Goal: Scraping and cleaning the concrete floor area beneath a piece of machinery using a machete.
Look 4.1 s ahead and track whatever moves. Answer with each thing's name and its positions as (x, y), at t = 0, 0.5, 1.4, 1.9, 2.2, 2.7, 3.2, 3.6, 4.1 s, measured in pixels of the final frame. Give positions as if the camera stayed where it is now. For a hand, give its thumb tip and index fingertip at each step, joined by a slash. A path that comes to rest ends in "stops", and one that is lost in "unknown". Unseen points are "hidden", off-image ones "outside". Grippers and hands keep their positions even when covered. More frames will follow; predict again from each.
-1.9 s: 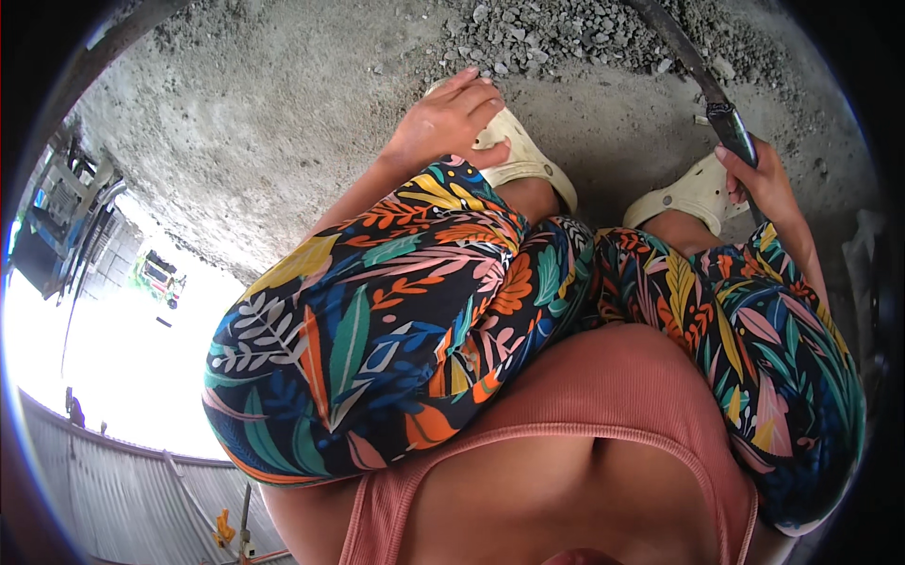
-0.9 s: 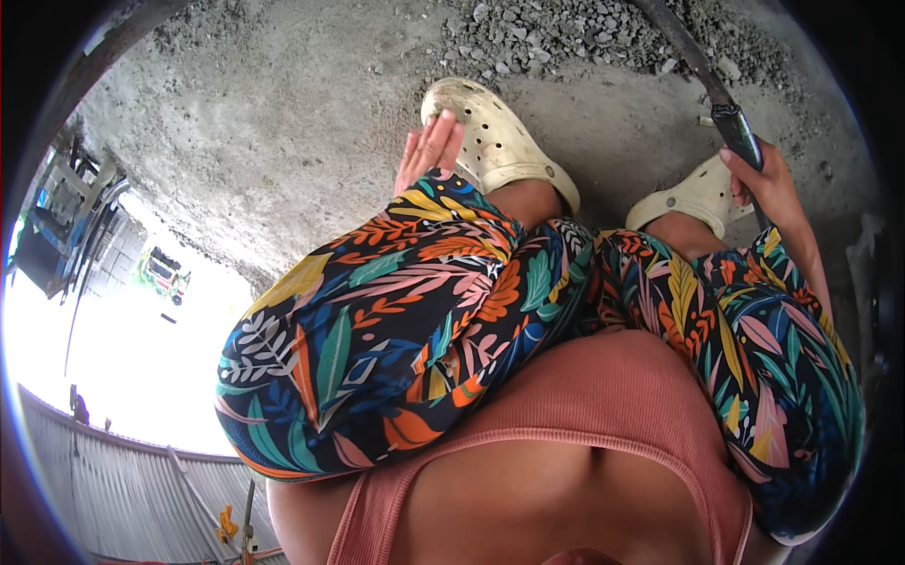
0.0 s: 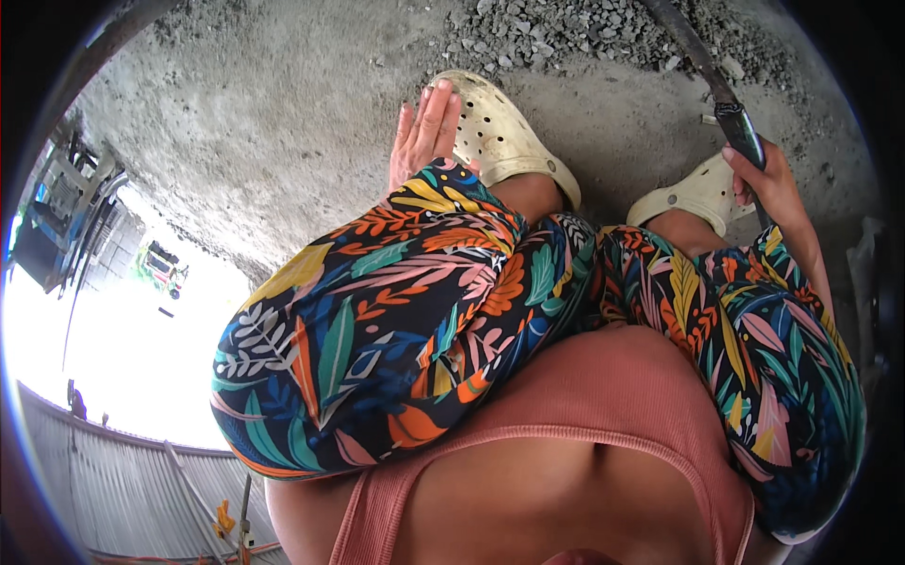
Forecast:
left hand: (477, 151)/(460, 94) (460, 164)/(467, 122) (466, 162)/(470, 119) (467, 152)/(461, 103) (476, 162)/(473, 114) (464, 151)/(450, 98) (458, 145)/(447, 97) (437, 135)/(421, 75) (445, 141)/(435, 84)

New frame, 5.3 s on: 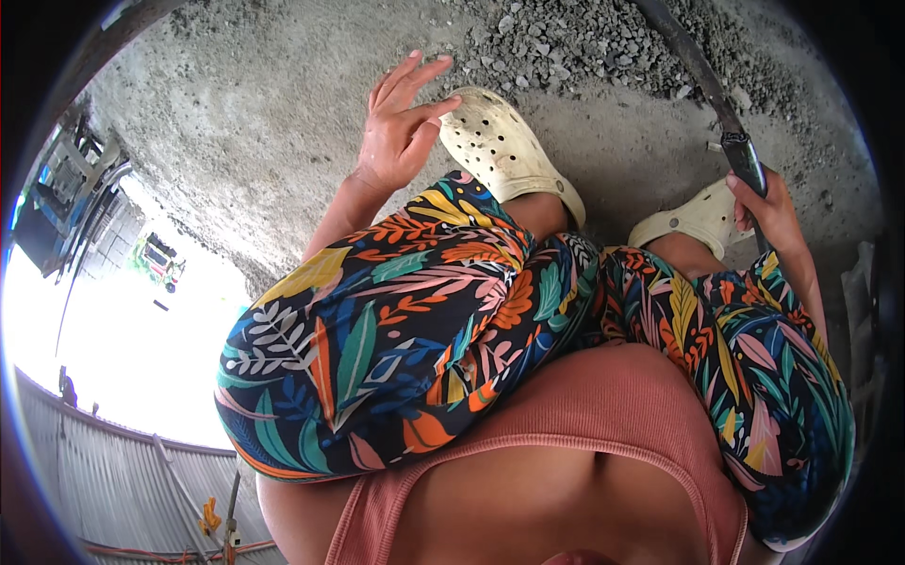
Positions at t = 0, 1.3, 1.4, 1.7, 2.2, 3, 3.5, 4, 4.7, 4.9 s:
machete with dark handle: (715, 99) (697, 85) (693, 86) (672, 84) (649, 79) (694, 94) (682, 61) (681, 123) (688, 119) (690, 126)
left hand: (432, 121)/(456, 104) (454, 101)/(450, 99) (450, 96)/(446, 96) (420, 88)/(424, 70) (419, 91)/(386, 7) (456, 85)/(457, 5) (435, 78)/outside (441, 105)/(441, 26) (498, 144)/(507, 63) (504, 146)/(505, 59)
right hand: (730, 176)/(735, 186) (725, 180)/(730, 185) (728, 184)/(736, 182) (748, 165)/(759, 152) (749, 173)/(757, 155) (753, 156)/(768, 149) (756, 160)/(774, 164) (767, 184)/(775, 177) (761, 170)/(769, 160) (762, 181)/(771, 171)

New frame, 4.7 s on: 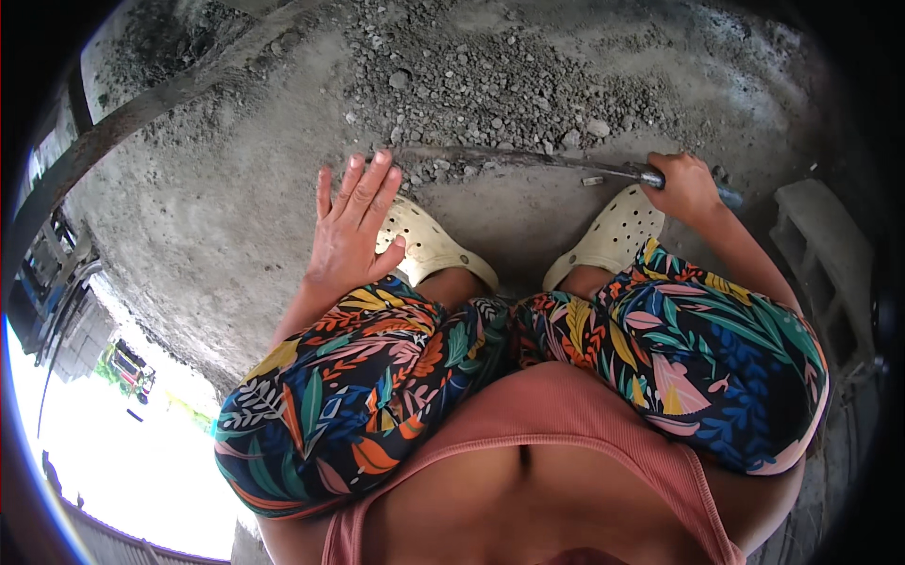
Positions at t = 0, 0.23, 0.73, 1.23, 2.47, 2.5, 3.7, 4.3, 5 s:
machete with dark handle: (568, 162) (572, 168) (573, 154) (573, 168) (574, 101) (586, 109) (626, 103) (583, 100) (579, 90)
left hand: (401, 233)/(394, 168) (406, 233)/(394, 165) (369, 209)/(355, 146) (367, 208)/(360, 147) (360, 202)/(358, 149) (360, 202)/(358, 149) (365, 207)/(368, 153) (338, 211)/(299, 153) (352, 200)/(324, 145)
right hand: (644, 179)/(651, 166) (648, 188)/(656, 175) (646, 182)/(655, 173) (655, 184)/(661, 174) (667, 168)/(672, 156) (670, 170)/(674, 159) (709, 145)/(714, 135) (659, 162)/(671, 160) (655, 169)/(665, 170)

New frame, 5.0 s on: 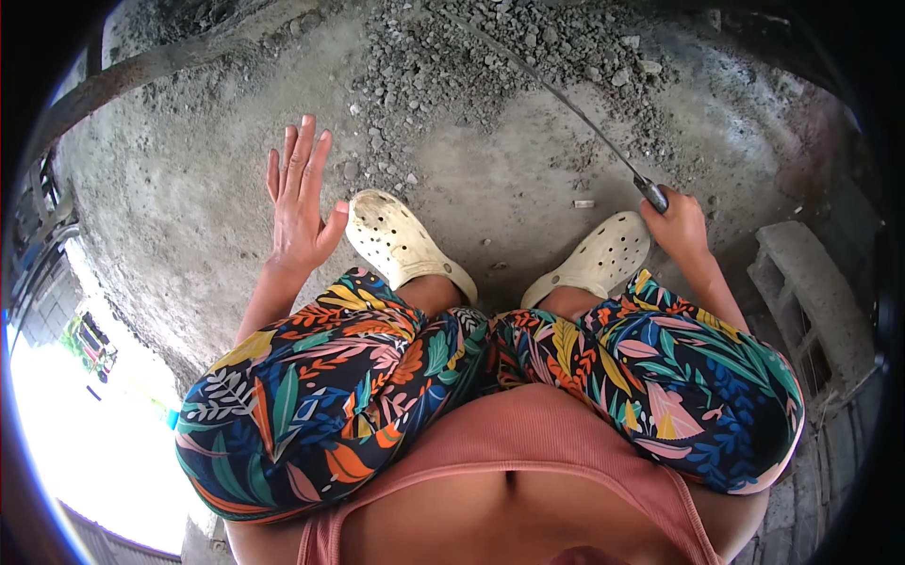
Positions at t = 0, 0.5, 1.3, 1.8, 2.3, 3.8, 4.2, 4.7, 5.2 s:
machete with dark handle: (583, 116) (558, 163) (535, 199) (531, 163) (561, 129) (511, 147) (512, 144) (512, 153) (504, 169)
right hand: (646, 201)/(655, 203) (639, 209)/(648, 203) (596, 231)/(623, 221) (620, 217)/(644, 222) (631, 189)/(654, 194) (585, 210)/(588, 196) (579, 206)/(577, 203) (582, 223)/(577, 223) (581, 229)/(578, 207)

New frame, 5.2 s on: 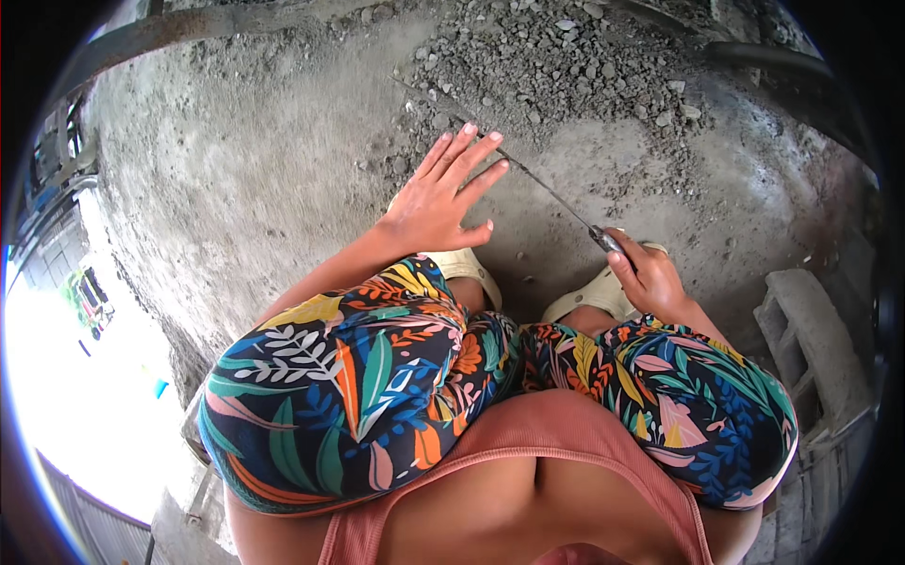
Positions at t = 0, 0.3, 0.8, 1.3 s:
left hand: (483, 214)/(501, 158) (476, 230)/(492, 168) (475, 227)/(488, 165) (484, 234)/(506, 172)

